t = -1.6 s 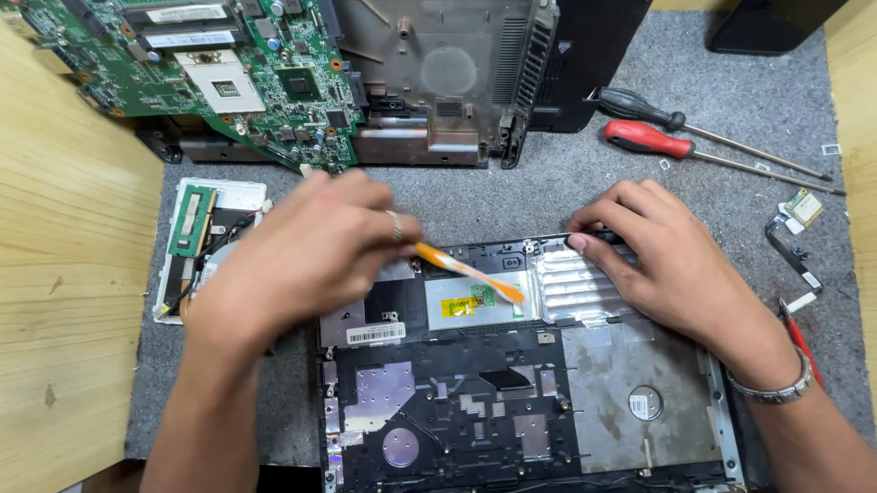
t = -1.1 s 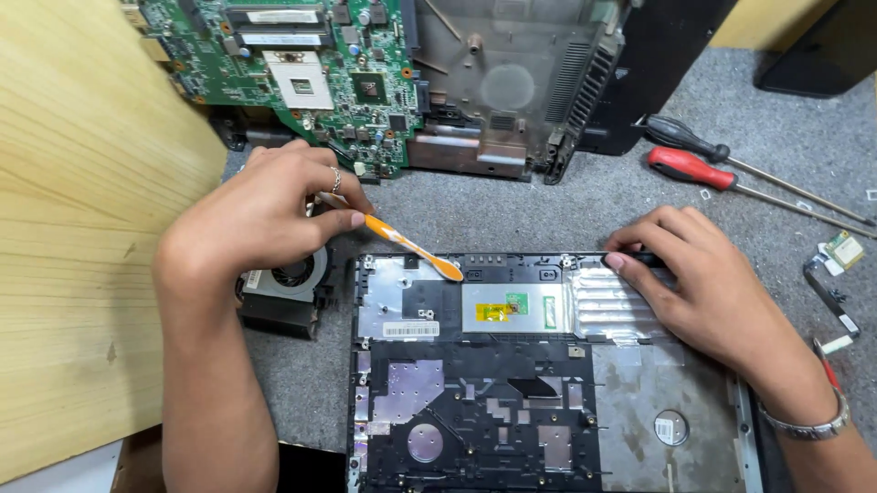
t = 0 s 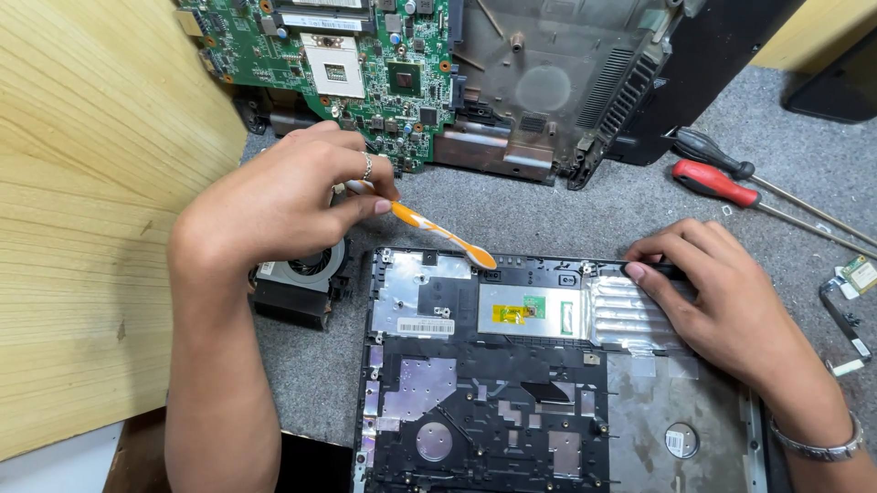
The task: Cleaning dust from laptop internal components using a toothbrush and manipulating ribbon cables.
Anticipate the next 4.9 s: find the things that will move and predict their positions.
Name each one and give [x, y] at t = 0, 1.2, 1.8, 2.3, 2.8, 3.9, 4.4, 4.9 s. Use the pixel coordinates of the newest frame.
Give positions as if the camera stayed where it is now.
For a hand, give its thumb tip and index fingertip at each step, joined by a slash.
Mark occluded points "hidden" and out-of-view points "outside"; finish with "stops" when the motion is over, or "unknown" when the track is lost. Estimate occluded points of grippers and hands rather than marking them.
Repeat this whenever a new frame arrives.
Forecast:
orange and white toothbrush: [411, 218] [413, 224] [459, 242] [413, 226] [457, 239] [530, 334] [520, 319] [535, 327]
left hand: [381, 206]/[386, 211] [383, 214]/[393, 215] [431, 230]/[432, 242] [378, 217]/[379, 228] [433, 230]/[432, 237] [493, 324]/[508, 328] [488, 323]/[469, 319] [503, 330]/[482, 326]

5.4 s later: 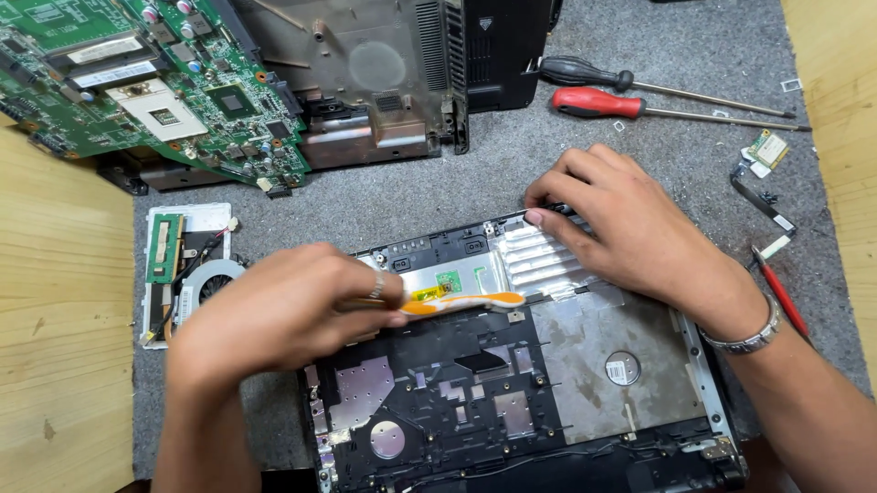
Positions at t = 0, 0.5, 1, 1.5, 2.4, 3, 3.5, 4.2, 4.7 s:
orange and white toothbrush: [428, 307] [369, 298] stops
left hand: [400, 320]/[377, 325] [339, 304]/[328, 315] stops
right hand: [531, 219]/[535, 208] [535, 292]/[497, 221] [532, 294]/[489, 225] [529, 297]/[487, 226] [520, 302]/[489, 227] [526, 298]/[487, 226] [532, 299]/[485, 228] [531, 291]/[487, 224] [536, 291]/[487, 225]

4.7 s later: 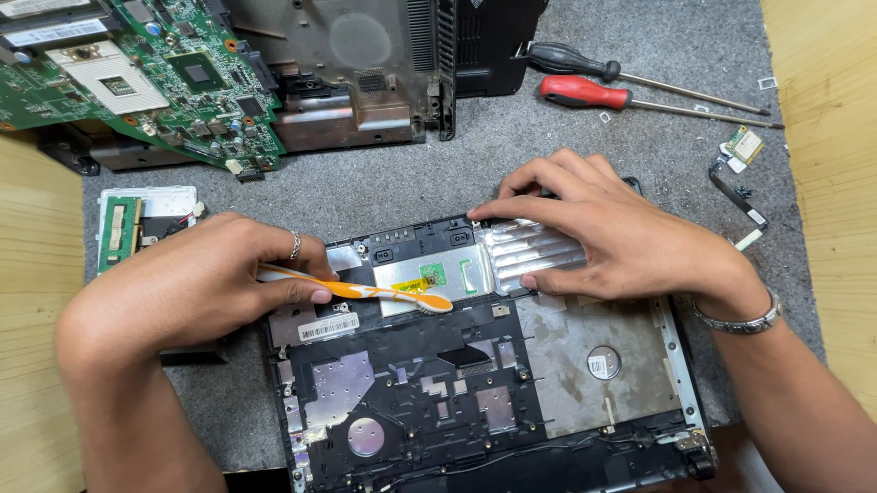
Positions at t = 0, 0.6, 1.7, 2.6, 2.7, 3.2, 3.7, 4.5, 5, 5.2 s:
right hand: [523, 284]/[474, 215] [524, 291]/[474, 216] [519, 293]/[470, 218] [510, 289]/[468, 224] [506, 282]/[465, 216] [501, 290]/[462, 220] [515, 278]/[474, 234] [502, 300]/[472, 235] [514, 290]/[480, 243] [499, 292]/[478, 242]

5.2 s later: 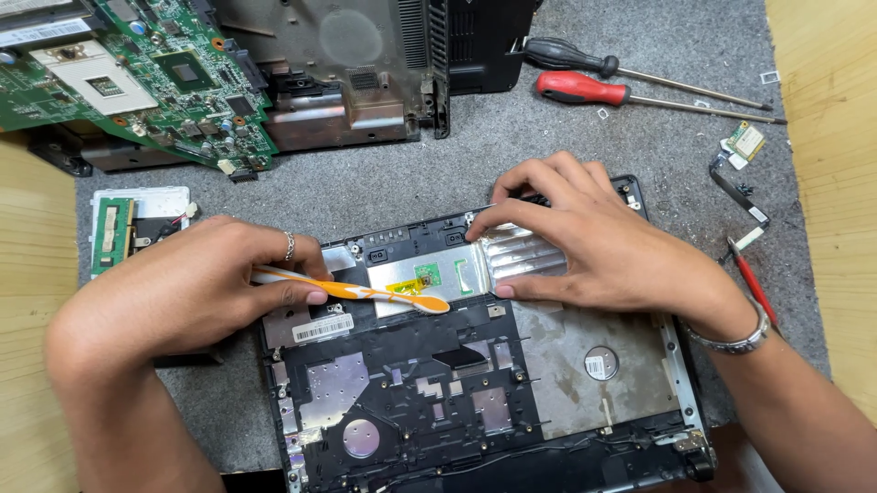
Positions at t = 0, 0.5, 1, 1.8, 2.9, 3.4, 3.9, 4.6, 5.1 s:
orange and white toothbrush: [351, 290] [350, 291] [403, 286] [370, 334] [422, 291] [420, 297] [356, 299] [345, 298] [299, 298]
left hand: [321, 294]/[312, 305] [320, 291]/[321, 301] [379, 298]/[369, 296] [340, 341]/[335, 340] [389, 304]/[389, 299] [388, 311]/[367, 314] [327, 313]/[317, 317] [303, 310]/[298, 311] [257, 307]/[254, 309]
right hand: [493, 294]/[472, 243] [511, 292]/[484, 242] [522, 238]/[501, 234] [521, 238]/[498, 236] stops

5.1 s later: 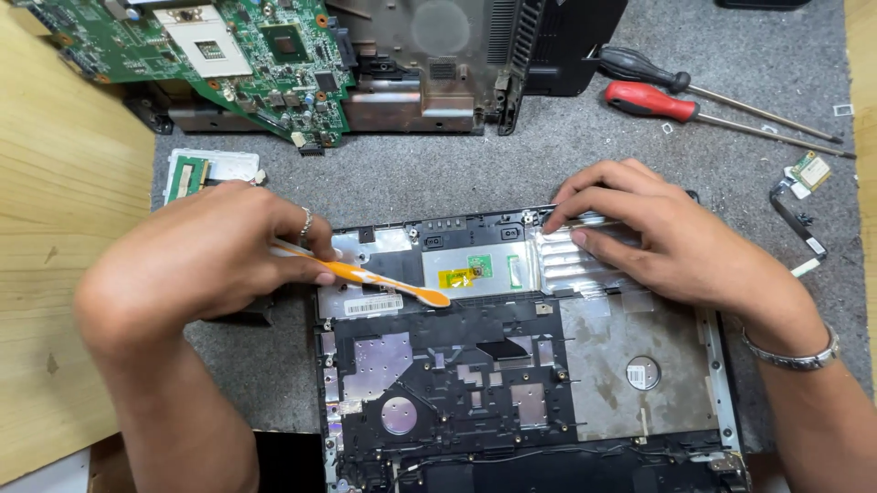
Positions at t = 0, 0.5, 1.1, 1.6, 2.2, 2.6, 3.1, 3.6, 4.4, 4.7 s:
orange and white toothbrush: [359, 274] [398, 278] [454, 267] [448, 252] [448, 227] [427, 151] [445, 182] [448, 183] [451, 184] [456, 181]
left hand: [321, 277]/[316, 278] [367, 285]/[356, 288] [426, 276]/[413, 272] [414, 255]/[398, 260] [416, 231]/[399, 232] [396, 170]/[372, 169] [425, 197]/[409, 191] [428, 197]/[411, 192] [433, 200]/[417, 191] [428, 200]/[442, 175]
right hand: [575, 240]/[551, 236] [577, 243]/[553, 241] [576, 242]/[550, 241] [577, 242]/[552, 240] [571, 240]/[550, 235] [537, 266]/[545, 234] [530, 245]/[549, 235] [530, 275]/[552, 240] [537, 239]/[559, 217] [552, 233]/[560, 210]

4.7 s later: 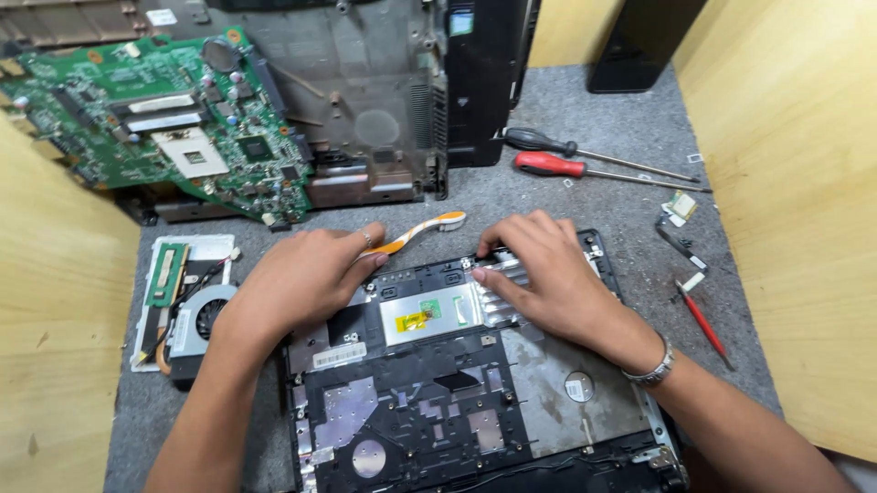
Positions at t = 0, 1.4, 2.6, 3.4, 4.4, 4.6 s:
orange and white toothbrush: [395, 244] [398, 230] [396, 228] [392, 232] [397, 201] [421, 222]
black ribbon cable with white end: [681, 246] [681, 246] [678, 250] [616, 232] [477, 281] [462, 296]
black laptop palmrest chassis: [473, 379] [486, 346] [478, 348] stops
left hand: [371, 261]/[383, 240] [381, 244]/[383, 231] [379, 254]/[368, 239] [374, 256]/[367, 235] [410, 258]/[380, 255] [430, 299]/[400, 274]
right hand: [479, 277]/[482, 258] [509, 226]/[514, 219] [649, 227]/[668, 221] [620, 216]/[638, 222] [476, 254]/[481, 249] [459, 270]/[466, 266]

